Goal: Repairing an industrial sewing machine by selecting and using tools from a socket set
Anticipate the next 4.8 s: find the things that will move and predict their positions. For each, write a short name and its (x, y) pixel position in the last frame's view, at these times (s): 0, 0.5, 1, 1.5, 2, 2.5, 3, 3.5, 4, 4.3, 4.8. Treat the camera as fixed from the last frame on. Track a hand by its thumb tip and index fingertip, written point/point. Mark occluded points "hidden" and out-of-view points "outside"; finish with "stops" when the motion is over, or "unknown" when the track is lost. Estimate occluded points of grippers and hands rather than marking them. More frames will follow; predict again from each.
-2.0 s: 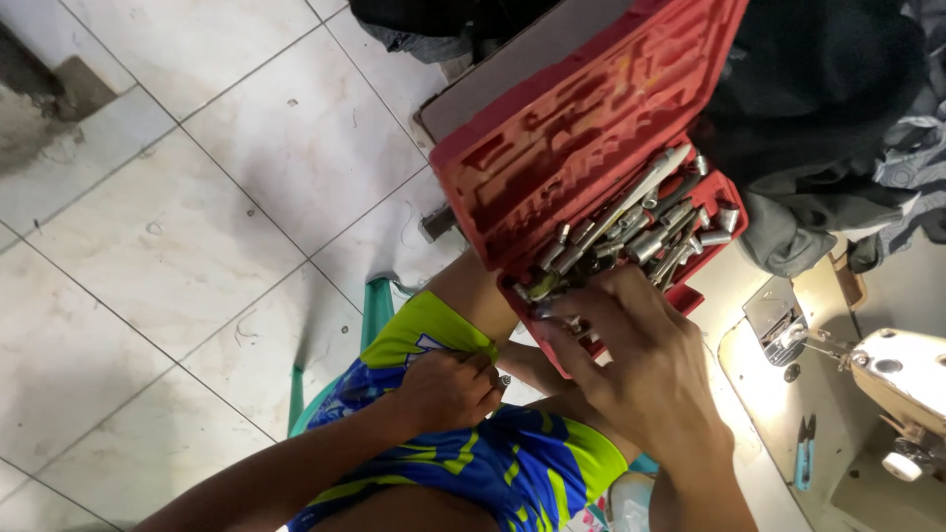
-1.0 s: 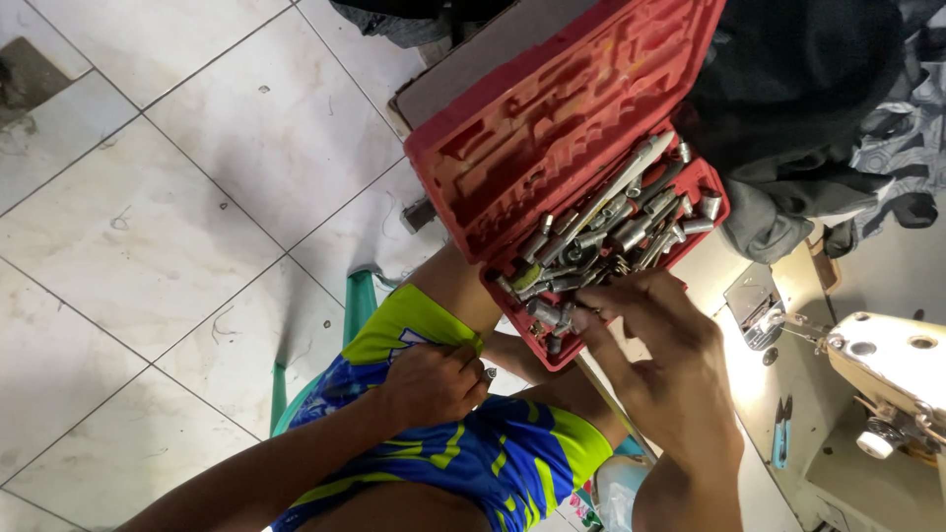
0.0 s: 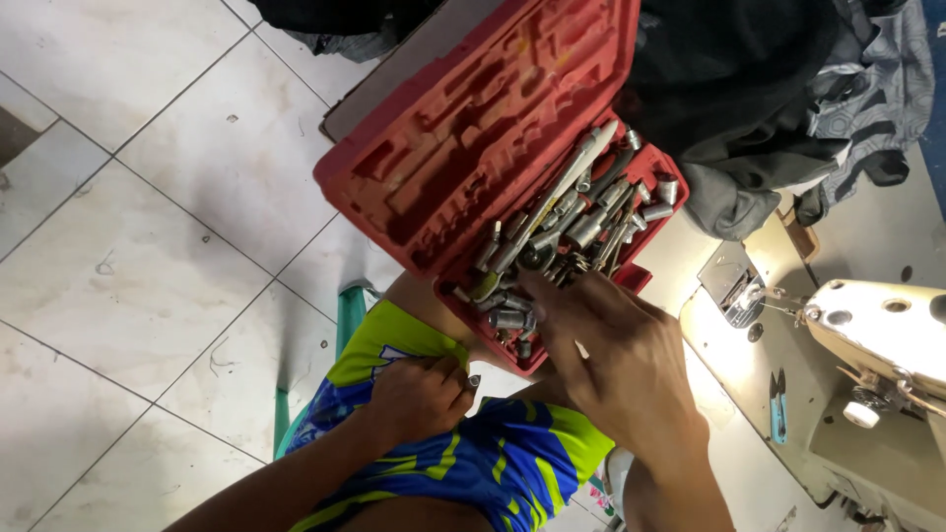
long steel extension bar: hidden hidden hidden hidden (574, 193) (574, 228) stops
medium chrome socket: (656, 211) (656, 211) (656, 211) (656, 211) (656, 211) (656, 211) (656, 211) (656, 211) (656, 211) (665, 215) (683, 222)
left hand: (474, 383)/(453, 389) (475, 382)/(453, 394) (475, 383)/(452, 391) (475, 383)/(456, 385) (470, 383)/(453, 389) (474, 383)/(455, 388) (476, 385)/(464, 381) (485, 383)/(474, 388) (490, 383)/(485, 380) (491, 385)/(488, 372) (481, 387)/(462, 386)
right hand: (549, 314)/(527, 277) (549, 318)/(525, 289) (545, 283)/(527, 245) (516, 282)/(525, 246) (565, 284)/(539, 258) (534, 279)/(501, 254) (717, 255)/(700, 235) (692, 278)/(671, 257) (667, 247)/(657, 227) (656, 252)/(655, 232) (713, 221)/(707, 230)

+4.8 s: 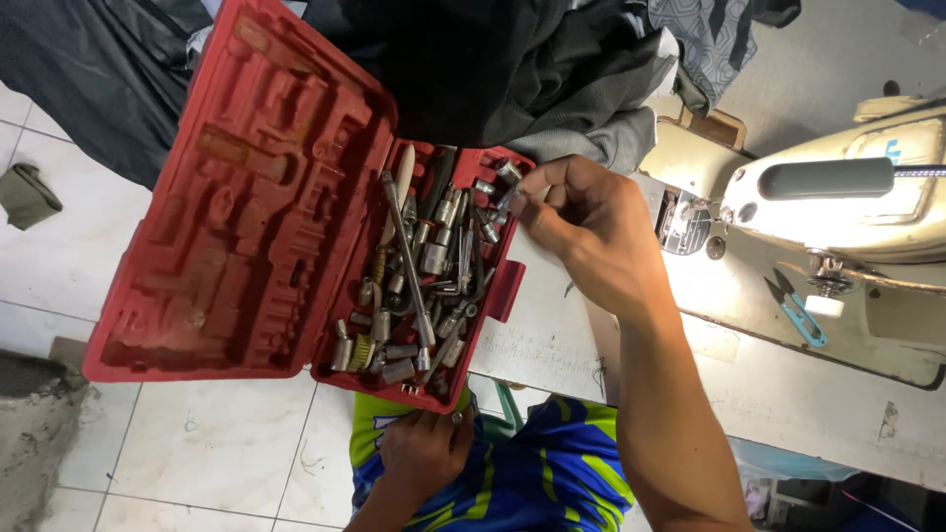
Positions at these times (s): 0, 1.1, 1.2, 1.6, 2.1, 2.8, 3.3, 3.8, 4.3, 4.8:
medium chrome socket: (511, 201) (501, 201) (501, 201) (503, 201) (536, 156) (497, 160) stops
narrow chrome bit socket: hidden hidden hidden hidden hidden (490, 221) (496, 222) (502, 213) (509, 201) (489, 197)
right hand: (514, 196)/(521, 204) (516, 168)/(518, 165) (503, 184)/(504, 176) (509, 209)/(513, 196) (543, 160)/(556, 156) (507, 216)/(502, 212) (503, 243)/(504, 228) (529, 221)/(526, 229) (544, 204)/(538, 218) (497, 220)/(501, 227)

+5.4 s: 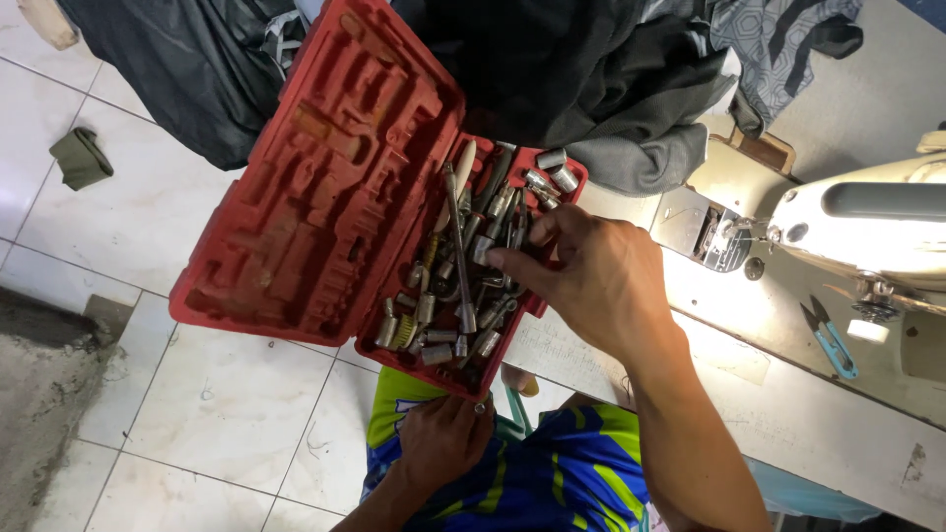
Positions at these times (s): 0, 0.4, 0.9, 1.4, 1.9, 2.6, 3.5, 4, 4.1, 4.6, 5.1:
slim steel socket driver: (479, 408) (478, 407) (477, 409) (477, 409) (478, 408) (478, 408) (352, 330) (314, 398) (313, 404) (372, 465) (504, 466)
bunch of small wrenches: (516, 239) (536, 245) (548, 212) (536, 203) (533, 192) stops
small steel bit: hidden hidden hidden hidden hidden hidden hidden (483, 328) (484, 327) (542, 370) (543, 466)
left hand: (490, 406)/(483, 403) (487, 406)/(479, 413) (487, 408)/(482, 401) (488, 407)/(481, 399) (487, 410)/(480, 403) (487, 406)/(483, 401) (382, 315)/(387, 349) (339, 376)/(365, 400) (336, 384)/(363, 405) (400, 452)/(426, 460) (529, 477)/(523, 457)
right hand: (495, 257)/(545, 252) (543, 238)/(540, 246) (558, 195)/(550, 209) (538, 197)/(541, 205) (580, 177)/(575, 199) (505, 266)/(507, 238) (520, 254)/(522, 242) (491, 323)/(488, 312) (497, 315)/(492, 313) (566, 370)/(565, 369) (554, 476)/(554, 467)

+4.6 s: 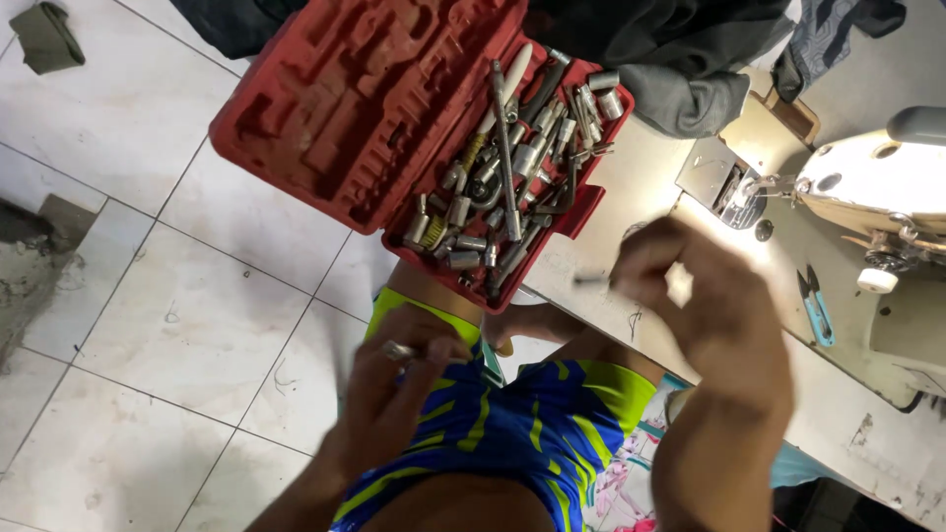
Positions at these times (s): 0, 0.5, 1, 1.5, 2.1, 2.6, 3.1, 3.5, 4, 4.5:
slim steel socket driver: (409, 353) (537, 371) (505, 368) (457, 303) (458, 301) (460, 299) (466, 293) hidden hidden hidden
long steel extension bar: (504, 151) (504, 151) (504, 151) (509, 150) (548, 105) (545, 117) stops
long dark hex key: hidden hidden hidden hidden (570, 173) (539, 176) (502, 180) (561, 155) (636, 124) (620, 156)
small steel bit: (591, 279) (574, 375) (573, 331) hidden hidden hidden hidden hidden hidden hidden
left hand: (442, 342)/(462, 357) (563, 383)/(556, 365) (520, 371)/(524, 379) (473, 317)/(471, 322) (471, 307)/(465, 318) (473, 309)/(480, 307) (475, 317)/(464, 323) (474, 323)/(464, 330) (460, 332)/(478, 309) (475, 320)/(488, 315)
right hand: (616, 281)/(616, 279) (585, 384)/(584, 378) (592, 343)/(584, 338) (505, 239)/(526, 227) (600, 155)/(616, 144) (489, 308)/(521, 238) (530, 176)/(523, 169) (572, 159)/(569, 144) (620, 144)/(632, 136) (614, 174)/(633, 168)

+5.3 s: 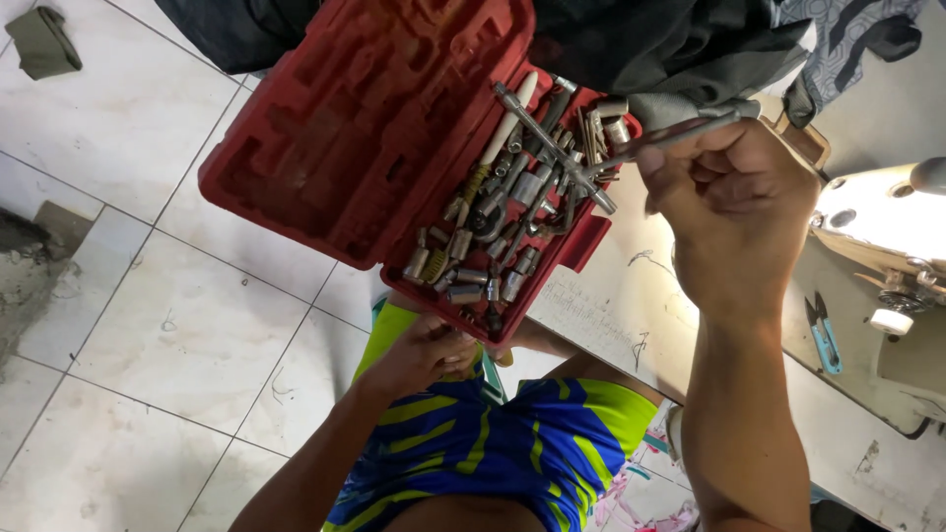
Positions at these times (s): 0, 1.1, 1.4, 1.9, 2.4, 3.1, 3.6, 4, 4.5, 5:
long dark hex key: (665, 139) (659, 193) (618, 167) (608, 170) (602, 160) (598, 162) (569, 133) hidden hidden hidden
left hand: (474, 335)/(471, 349) (477, 334)/(465, 352) (477, 332)/(466, 351) (476, 336)/(482, 335) (470, 336)/(488, 334) (470, 335)/(484, 334) (468, 336)/(486, 329) (468, 335)/(461, 347) (464, 336)/(479, 334) (464, 337)/(463, 342)
right hand: (644, 151)/(664, 159) (643, 196)/(650, 186) (602, 178)/(614, 175) (595, 181)/(605, 175) (587, 164)/(599, 156) (576, 169)/(583, 160) (582, 147)/(583, 148) (535, 167)/(527, 151) (503, 200)/(508, 175) (517, 199)/(528, 166)

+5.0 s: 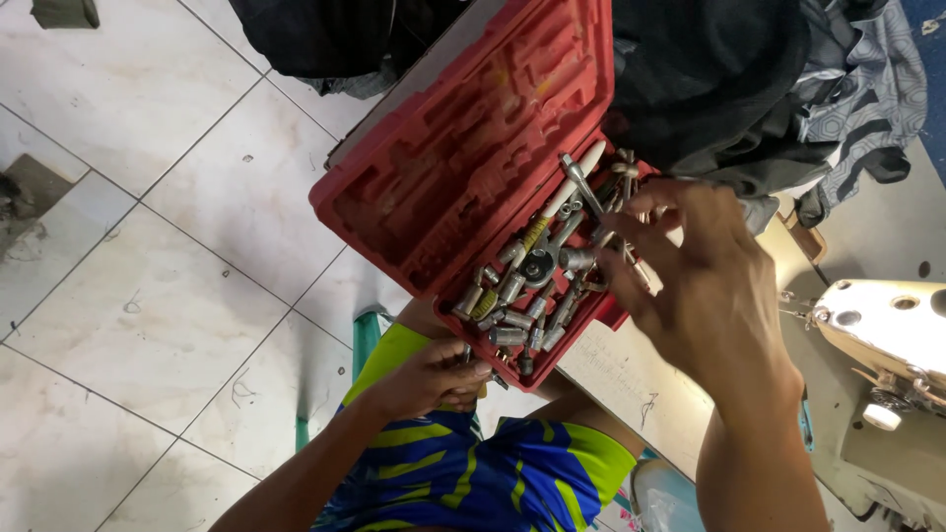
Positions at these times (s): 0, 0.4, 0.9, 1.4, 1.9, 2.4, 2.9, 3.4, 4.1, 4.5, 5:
slim steel socket driver: (471, 358) (474, 361) (469, 359) (475, 363) hidden hidden hidden (476, 363) (480, 373) (490, 424) (448, 427)
long steel extension bar: (603, 219) (636, 211) stops
ratchet with red and black grip: (572, 220) (572, 228) (610, 251) (686, 366) (696, 296) (744, 253) (643, 240) (581, 228) stops
small chrome socket: hidden hidden hidden hidden hidden hidden hidden hidden (551, 316) (544, 335) (582, 301)
left hand: (487, 373)/(487, 378) (491, 374)/(504, 367) (486, 376)/(492, 381) (490, 376)/(500, 381) (492, 377)/(507, 375) (489, 378)/(493, 382) (491, 374)/(497, 379) (491, 373)/(512, 358) (494, 387)/(504, 388) (505, 440)/(499, 446) (480, 450)/(479, 432)
right hand: (594, 258)/(608, 229) (538, 278)/(543, 259) (647, 297)/(640, 280) (810, 439)/(766, 409) (792, 352)/(776, 337) (881, 315)/(850, 284) (710, 270)/(704, 258) (574, 277)/(571, 265) (559, 328)/(557, 308) (528, 367)/(550, 328) (574, 327)/(587, 294)

